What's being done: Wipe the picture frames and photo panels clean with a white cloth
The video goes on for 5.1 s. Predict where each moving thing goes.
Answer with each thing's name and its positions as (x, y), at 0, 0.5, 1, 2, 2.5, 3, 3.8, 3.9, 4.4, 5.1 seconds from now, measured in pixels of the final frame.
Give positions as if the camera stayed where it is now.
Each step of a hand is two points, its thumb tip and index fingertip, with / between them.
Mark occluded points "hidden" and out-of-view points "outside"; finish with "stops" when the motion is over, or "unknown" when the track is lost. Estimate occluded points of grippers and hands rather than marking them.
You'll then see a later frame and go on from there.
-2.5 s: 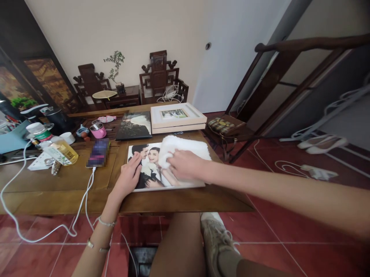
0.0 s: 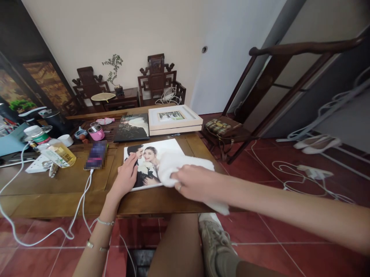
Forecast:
white cloth: (185, 172) (179, 164) (177, 144) (177, 151) (169, 162) (167, 174) (161, 168) (166, 179) (159, 143) (175, 158)
right hand: (178, 183)/(177, 186) (177, 187)/(169, 182) (174, 155)/(166, 153) (172, 162)/(165, 160) (165, 178)/(156, 175) (162, 200)/(151, 191) (158, 189)/(149, 184) (162, 206)/(151, 198) (154, 156)/(151, 154) (163, 174)/(161, 170)

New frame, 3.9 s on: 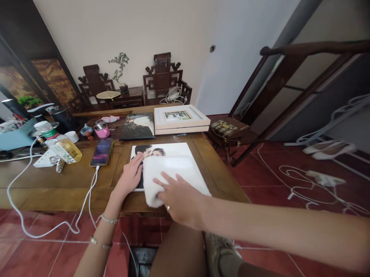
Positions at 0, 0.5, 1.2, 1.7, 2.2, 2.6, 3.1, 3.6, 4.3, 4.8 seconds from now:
white cloth: (172, 178) (166, 141) (181, 157) (163, 184) (165, 145) (152, 145) (191, 166) (184, 146) (190, 165) (189, 167)
right hand: (168, 204)/(156, 196) (160, 155)/(157, 153) (169, 173)/(166, 169) (158, 212)/(157, 207) (153, 157)/(154, 157) (148, 153)/(145, 155) (194, 184)/(189, 188) (189, 156)/(184, 159) (189, 179)/(183, 182) (183, 184)/(177, 185)

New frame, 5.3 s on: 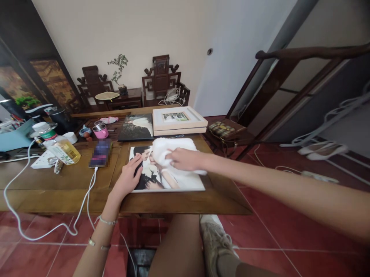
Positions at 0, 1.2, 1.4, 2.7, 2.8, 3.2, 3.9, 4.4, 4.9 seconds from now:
white cloth: (176, 155) (165, 157) (169, 186) (163, 146) (157, 145) (161, 148) (185, 165) (155, 164) (162, 162)
white wedding photo panel with gold stand: (165, 168) (165, 168) (165, 168) (165, 168) (165, 168) (164, 169) (167, 168) (163, 170) (155, 170)
left hand: (142, 167)/(145, 158) (142, 167)/(145, 158) (140, 167)/(145, 158) (143, 167)/(147, 159) (143, 168)/(146, 160) (142, 168)/(148, 160) (142, 168)/(147, 159) (125, 154)/(125, 145) (118, 149)/(120, 131)
right hand: (173, 163)/(167, 164) (159, 174)/(151, 170) (165, 214)/(154, 205) (157, 160)/(155, 159) (149, 158)/(147, 159) (160, 157)/(155, 159) (191, 184)/(183, 187) (150, 187)/(143, 182) (163, 188)/(151, 175)

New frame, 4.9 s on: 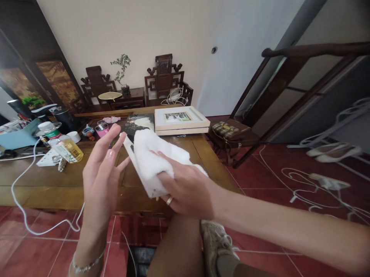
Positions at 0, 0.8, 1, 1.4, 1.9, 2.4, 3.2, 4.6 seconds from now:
white cloth: (162, 162) (214, 145) (220, 130) (205, 117) (195, 132) (188, 155) (183, 151) (180, 148)
white wedding photo panel with gold stand: (155, 169) (175, 155) (163, 156) (153, 163) (158, 170) (159, 170) (162, 170) (163, 168)
left hand: (118, 149)/(120, 132) (147, 172)/(148, 167) (132, 167)/(135, 164) (125, 164)/(128, 164) (134, 162)/(136, 162) (142, 168)/(136, 162) (143, 171)/(141, 159) (142, 167)/(143, 158)
right hand: (163, 187)/(151, 174) (204, 123)/(192, 120) (228, 101)/(203, 112) (216, 132)/(212, 132) (210, 143)/(191, 143) (193, 166)/(176, 165) (188, 162)/(170, 162) (187, 158)/(173, 161)

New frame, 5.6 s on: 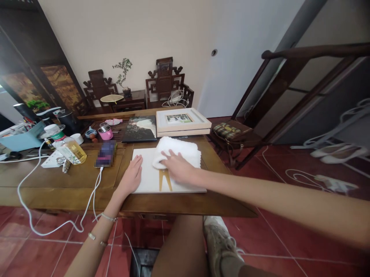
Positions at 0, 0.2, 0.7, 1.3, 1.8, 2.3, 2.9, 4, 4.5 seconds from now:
white cloth: (176, 154) (178, 181) (171, 151) (171, 164) (169, 183) (165, 156) (167, 154) (163, 144) (198, 179)
right hand: (173, 170)/(161, 164) (178, 208)/(161, 197) (170, 164)/(158, 163) (171, 180)/(158, 178) (167, 210)/(153, 200) (163, 174)/(154, 173) (163, 168)/(155, 168) (162, 152)/(154, 157) (202, 200)/(188, 203)

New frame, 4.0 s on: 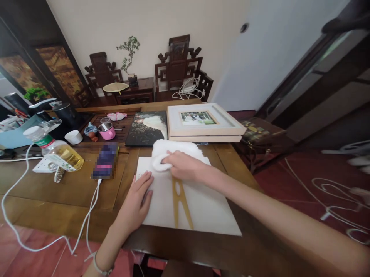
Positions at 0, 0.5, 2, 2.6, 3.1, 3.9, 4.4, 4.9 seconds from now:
white cloth: (177, 155) (228, 215) (235, 225) (221, 196) (206, 169) (189, 170) (194, 222) (180, 181)
right hand: (176, 168)/(165, 171) (236, 254)/(212, 249) (231, 260)/(219, 261) (210, 222)/(201, 219) (189, 182)/(183, 179) (174, 182)/(167, 179) (190, 259)/(177, 250) (166, 206)/(160, 197)

